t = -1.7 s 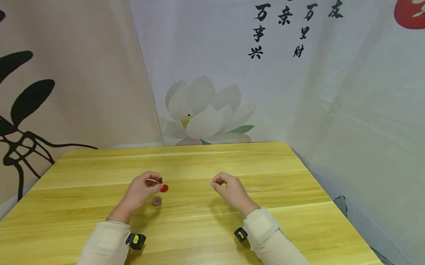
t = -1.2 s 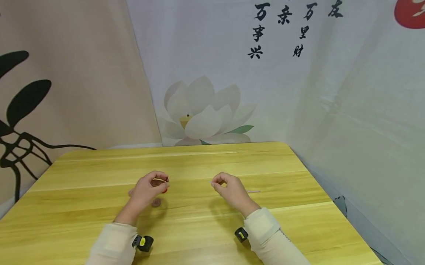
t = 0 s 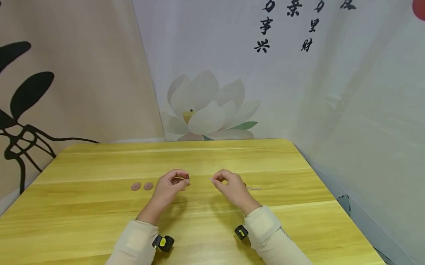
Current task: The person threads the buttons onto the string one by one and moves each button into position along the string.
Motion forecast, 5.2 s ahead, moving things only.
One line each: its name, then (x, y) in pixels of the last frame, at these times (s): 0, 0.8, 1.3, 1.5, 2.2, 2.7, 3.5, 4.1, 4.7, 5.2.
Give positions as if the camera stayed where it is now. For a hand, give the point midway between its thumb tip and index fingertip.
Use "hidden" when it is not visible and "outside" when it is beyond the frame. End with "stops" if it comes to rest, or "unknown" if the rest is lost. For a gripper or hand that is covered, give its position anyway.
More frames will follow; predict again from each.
dark purple button: (188, 177) (202, 180) (204, 182) (204, 182) (207, 183) stops
left hand: (185, 179) (200, 180) (202, 182) stops

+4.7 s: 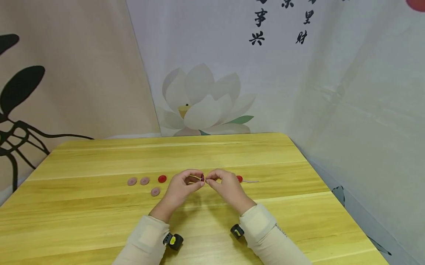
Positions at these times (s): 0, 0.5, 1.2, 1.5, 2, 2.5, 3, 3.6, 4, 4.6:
thin pink string: (246, 182) (246, 181) (246, 182) (246, 181) (246, 181) (246, 182) (210, 182) (211, 184) (213, 184) (214, 185)

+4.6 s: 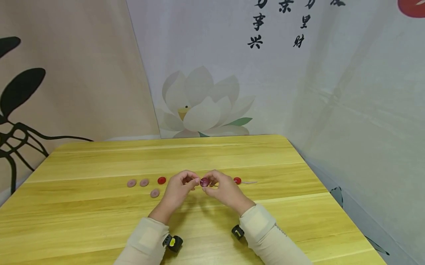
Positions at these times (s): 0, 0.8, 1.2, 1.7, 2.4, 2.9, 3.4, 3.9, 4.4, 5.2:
dark purple button: (205, 182) (211, 181) (215, 178) (219, 176) (227, 174) (230, 174) (230, 176) (231, 179) (231, 179) hidden
thin pink string: (214, 185) (202, 180) (205, 179) (209, 178) (215, 175) (217, 176) (217, 177) (217, 178) (217, 180) (216, 183)
right hand: (199, 184) (205, 183) (209, 181) (215, 179) (222, 176) (225, 177) (225, 179) (225, 182) (226, 182) (218, 174)

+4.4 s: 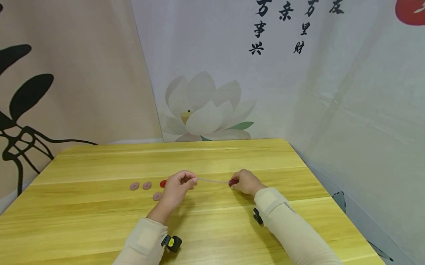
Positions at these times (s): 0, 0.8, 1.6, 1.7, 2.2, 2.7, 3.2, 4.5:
thin pink string: (219, 183) (218, 186) (207, 185) (205, 185) (203, 184) (203, 184) (203, 184) (245, 187)
left hand: (193, 179) (194, 180) (196, 182) (196, 182) (198, 182) (199, 183) (198, 182) (168, 175)
right hand: (227, 185) (220, 178) (204, 182) (203, 183) (199, 184) (198, 185) (200, 185) (205, 185)

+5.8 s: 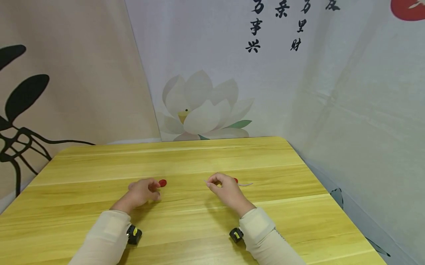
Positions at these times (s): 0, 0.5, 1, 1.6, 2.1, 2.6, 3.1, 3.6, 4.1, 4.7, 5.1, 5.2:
pale pink button: (157, 196) (157, 196) (156, 196) (157, 196) (157, 195) (173, 184) (187, 177) (198, 176) (201, 177) stops
left hand: (156, 192) (155, 195) (155, 196) (156, 197) (157, 195) (171, 183) (184, 177) (195, 176) (198, 178) stops

